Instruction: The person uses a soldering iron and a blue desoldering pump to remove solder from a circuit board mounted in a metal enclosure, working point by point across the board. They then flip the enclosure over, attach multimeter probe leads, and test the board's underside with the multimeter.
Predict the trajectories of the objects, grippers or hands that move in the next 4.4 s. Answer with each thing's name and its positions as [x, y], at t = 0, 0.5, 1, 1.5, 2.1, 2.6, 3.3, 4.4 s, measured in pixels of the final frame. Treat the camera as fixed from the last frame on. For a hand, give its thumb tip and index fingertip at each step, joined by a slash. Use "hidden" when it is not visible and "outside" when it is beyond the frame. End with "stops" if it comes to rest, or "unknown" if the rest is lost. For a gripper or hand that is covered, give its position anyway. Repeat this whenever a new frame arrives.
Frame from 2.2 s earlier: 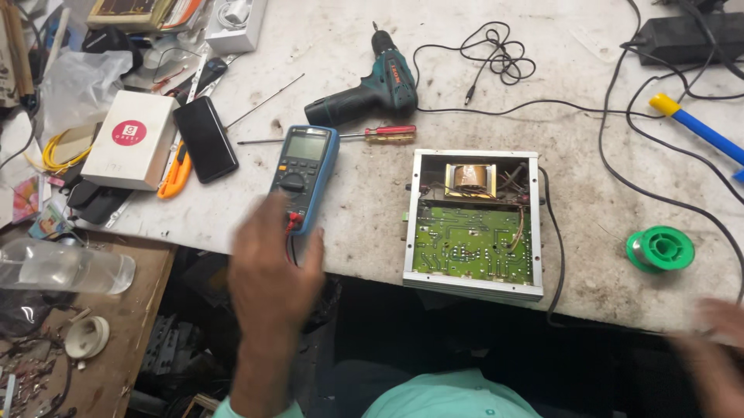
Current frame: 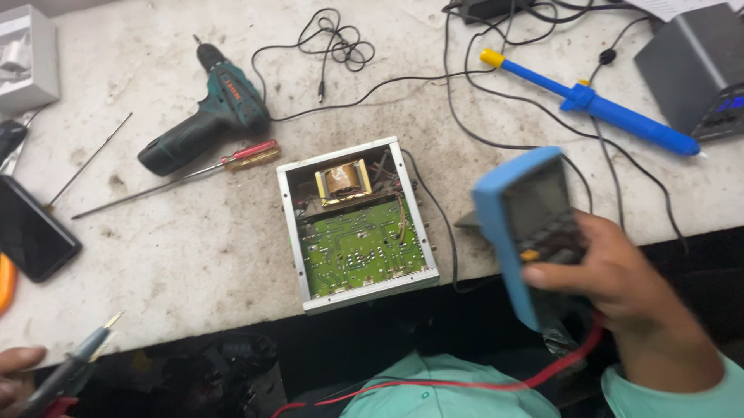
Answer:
blue digital multimeter: [537, 238] [501, 136] [490, 162] stops
red multimeter probe: hidden [207, 351] [278, 341] [293, 340] [297, 350] [328, 330] [396, 331] [326, 309]
black multimeter probe: hidden [214, 305] [280, 302] [295, 300] [298, 307] [322, 312] [416, 298] [441, 249]
right hand: [542, 273]/[531, 234] [475, 176]/[486, 135] [475, 201]/[532, 152] [480, 198]/[511, 186] [480, 195]/[512, 197] [492, 207]/[520, 197] [418, 318]/[443, 295] [420, 240]/[406, 215]

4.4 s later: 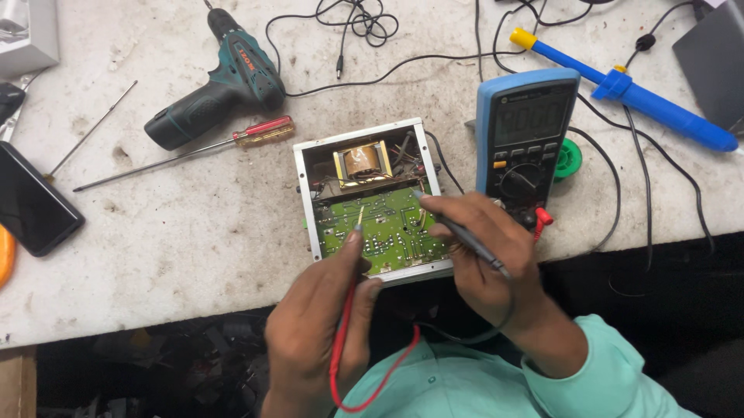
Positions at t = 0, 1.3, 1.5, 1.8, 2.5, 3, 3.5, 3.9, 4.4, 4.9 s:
red multimeter probe: [348, 296] [369, 259] [371, 259] [370, 258] [315, 285] [307, 339] [306, 328] [306, 323] stops
black multimeter probe: [467, 238] [441, 237] stops
left hand: [374, 278]/[359, 235] [385, 238]/[381, 213] [386, 238]/[382, 214] [385, 237]/[381, 215] [337, 262]/[327, 236] [332, 303]/[327, 290] [333, 293]/[330, 281] [334, 291]/[333, 282] [334, 293]/[334, 283] [330, 286]/[327, 276]
right hand: [444, 228]/[432, 202] [423, 224]/[416, 198] [423, 225]/[416, 198] [420, 225]/[415, 199] stops

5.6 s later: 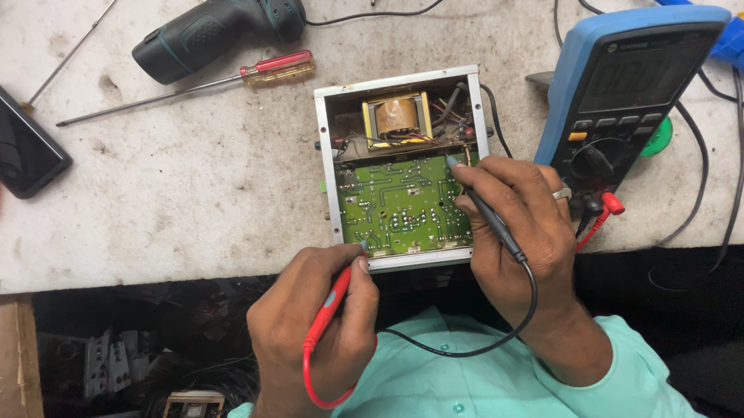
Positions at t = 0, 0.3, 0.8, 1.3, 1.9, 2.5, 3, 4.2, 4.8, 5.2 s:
red multimeter probe: [331, 300] [331, 298] [333, 290] [335, 290] [338, 288] [340, 283] [345, 275] [377, 259] [360, 231] [360, 226]
left hand: [361, 262]/[356, 252] [361, 261]/[356, 252] [360, 252]/[350, 236] [362, 253]/[352, 232] [365, 250]/[354, 229] [355, 251]/[349, 216] [357, 243]/[352, 212] [401, 231]/[397, 195] [395, 211]/[392, 202] [393, 211]/[389, 203]

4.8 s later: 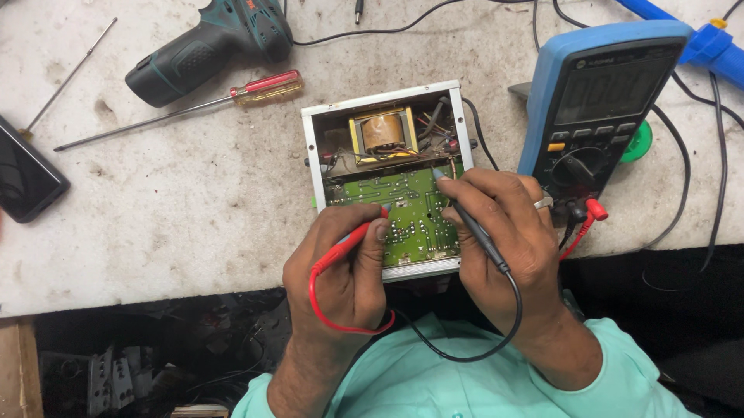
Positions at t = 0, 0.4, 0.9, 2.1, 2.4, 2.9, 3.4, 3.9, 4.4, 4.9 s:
metal enclosure with circuit board: [389, 182] [389, 182] [396, 182] [382, 150] [355, 212] [341, 225] [341, 225] [341, 225] [365, 170] [370, 166]
red multimeter probe: [348, 243] [348, 239] [380, 281] [232, 113] [235, 187] [161, 263] [403, 356] [259, 308] [242, 220] [184, 244]
black multimeter probe: [475, 230] [475, 229] [546, 259] [612, 305] [540, 284] [522, 269] [482, 401] [275, 314] [242, 206] [193, 202]
left hand: [381, 222]/[377, 214] [379, 223]/[375, 214] [414, 292]/[408, 270] [328, 111]/[277, 42] [270, 168]/[272, 155] [212, 252]/[169, 227] outside/[431, 387] [297, 325]/[297, 306] [265, 224]/[271, 200] [270, 223]/[273, 212]
right hand: [450, 212]/[446, 182] [449, 212]/[444, 182] [517, 230]/[527, 205] [530, 323]/[573, 279] [470, 321]/[502, 271] [461, 301]/[482, 266] [447, 410]/[418, 395] [436, 217]/[439, 149] [453, 274]/[459, 211] [487, 256]/[483, 211]

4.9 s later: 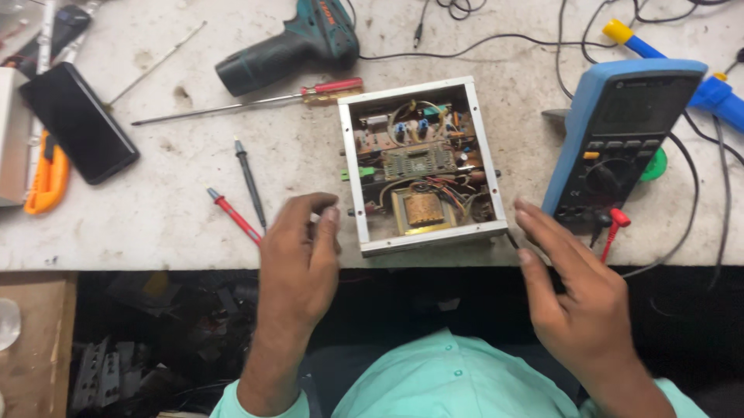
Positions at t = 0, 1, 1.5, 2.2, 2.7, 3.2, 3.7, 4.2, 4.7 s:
red multimeter probe: [236, 216] [236, 216] [236, 216] [236, 216] [236, 216] [236, 216] [237, 217] [236, 184] [246, 185]
black multimeter probe: [250, 182] [250, 182] [250, 182] [250, 182] [250, 182] [250, 182] [250, 182] [244, 173] [259, 165]
small fuse: hidden hidden hidden hidden hidden hidden hidden [491, 188] [512, 198]
left hand: [326, 206]/[328, 198] [361, 203]/[343, 184] [339, 196]/[334, 184] [345, 196]/[340, 187] [347, 197]/[341, 185] [348, 197]/[341, 183] [261, 204]/[234, 203] [247, 192]/[216, 173] [274, 185]/[263, 188]
right hand: [520, 253]/[520, 211] [507, 198]/[502, 179] [499, 220]/[489, 187] [494, 196]/[485, 183] [490, 195]/[491, 181] [492, 197]/[492, 181] [492, 195]/[487, 180] [494, 196]/[498, 182] [520, 218]/[516, 199]

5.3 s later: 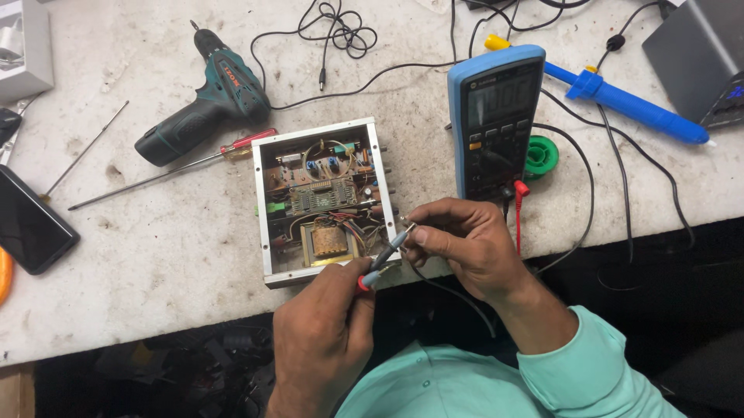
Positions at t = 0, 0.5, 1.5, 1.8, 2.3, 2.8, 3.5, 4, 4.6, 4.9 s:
red multimeter probe: [365, 282] [374, 286] [192, 307] [217, 308] [257, 310] [371, 322] [229, 333] [239, 371] [379, 358] [391, 343]
black multimeter probe: [385, 255] [391, 259] [412, 255] [432, 261] [426, 258] [409, 255] [408, 252] [407, 240] [404, 259] [420, 261]
small fuse: [407, 222] [413, 229] [441, 204] [453, 204] [451, 204] [437, 200] [443, 196] [443, 191] [436, 203] [453, 204]
left hand: [369, 287]/[368, 264] [374, 287]/[368, 247] [195, 317]/[163, 308] outside [269, 310]/[256, 287] [393, 336]/[365, 293] [252, 329]/[229, 322] [234, 364]/[167, 364] [367, 390]/[357, 375] [386, 351]/[379, 323]
right hand: [424, 234]/[412, 220] [428, 232]/[417, 226] [459, 208]/[446, 208] [469, 207]/[451, 216] [464, 206]/[448, 212] [454, 206]/[444, 198] [459, 202]/[448, 200] [459, 197]/[449, 193] [453, 208]/[443, 202] [468, 208]/[451, 212]

